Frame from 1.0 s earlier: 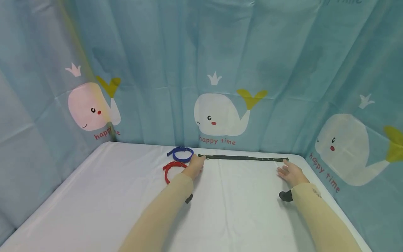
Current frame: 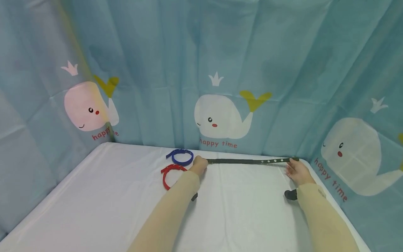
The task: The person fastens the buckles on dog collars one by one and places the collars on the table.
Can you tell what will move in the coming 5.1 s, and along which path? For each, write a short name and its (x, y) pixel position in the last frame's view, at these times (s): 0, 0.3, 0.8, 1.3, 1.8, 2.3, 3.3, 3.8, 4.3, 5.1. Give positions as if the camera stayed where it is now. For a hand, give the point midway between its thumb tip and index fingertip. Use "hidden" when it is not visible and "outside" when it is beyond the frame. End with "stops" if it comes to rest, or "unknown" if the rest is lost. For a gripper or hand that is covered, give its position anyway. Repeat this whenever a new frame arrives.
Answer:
dark green dog collar: (248, 162) (249, 162) (249, 171) (242, 179) (233, 200) (226, 201) (217, 205) (214, 205) (212, 202) (211, 202)
left hand: (199, 163) (204, 163) (204, 158) (195, 157) (192, 162) (185, 166) (180, 173) (179, 169) (185, 165) (193, 166)
right hand: (289, 159) (286, 159) (285, 160) (282, 162) (274, 167) (266, 171) (248, 169) (234, 171) (224, 170) (212, 173)

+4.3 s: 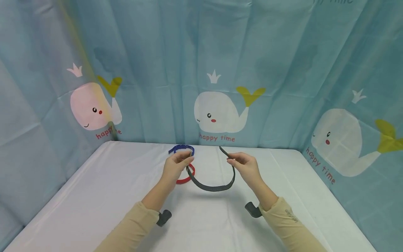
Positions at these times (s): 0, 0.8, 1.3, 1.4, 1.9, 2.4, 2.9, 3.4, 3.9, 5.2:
left hand: (188, 156) (197, 156) (199, 157) (200, 157) (202, 160) (197, 155) (202, 158) (201, 159) (201, 159) (212, 173)
right hand: (224, 160) (214, 162) (212, 163) (211, 163) (210, 165) (215, 166) (212, 167) (211, 167) (211, 168) (206, 166)

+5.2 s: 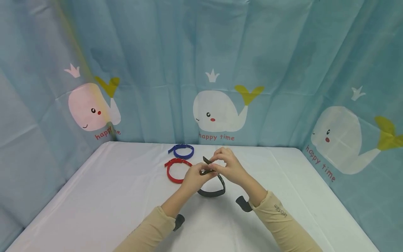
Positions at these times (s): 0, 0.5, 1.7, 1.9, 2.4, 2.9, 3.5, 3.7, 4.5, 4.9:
dark green dog collar: (212, 194) (211, 201) (207, 175) (206, 174) (204, 171) (201, 183) (200, 190) (200, 191) (201, 197) (203, 200)
left hand: (212, 172) (213, 175) (205, 172) (205, 171) (203, 171) (201, 171) (203, 169) (203, 169) (210, 176) (211, 178)
right hand: (205, 166) (212, 157) (215, 169) (215, 170) (211, 172) (211, 170) (211, 169) (211, 165) (202, 168) (205, 160)

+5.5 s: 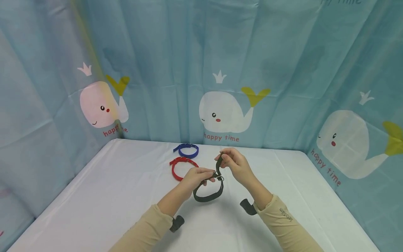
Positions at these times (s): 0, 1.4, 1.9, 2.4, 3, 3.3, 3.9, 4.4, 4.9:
dark green dog collar: (207, 198) (206, 195) (207, 186) (206, 187) (204, 187) (203, 188) (201, 192) (196, 193) (192, 197)
left hand: (210, 174) (205, 168) (206, 170) (206, 170) (205, 170) (204, 169) (201, 169) (189, 166) (179, 166)
right hand: (217, 156) (209, 166) (215, 165) (217, 169) (215, 170) (214, 169) (209, 172) (205, 179) (201, 185)

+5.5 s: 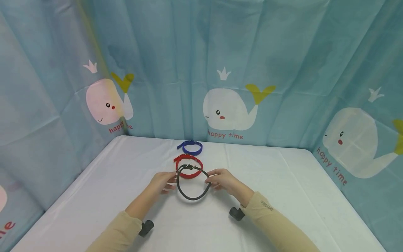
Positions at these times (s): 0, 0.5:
dark green dog collar: (193, 199) (187, 205)
left hand: (171, 177) (163, 194)

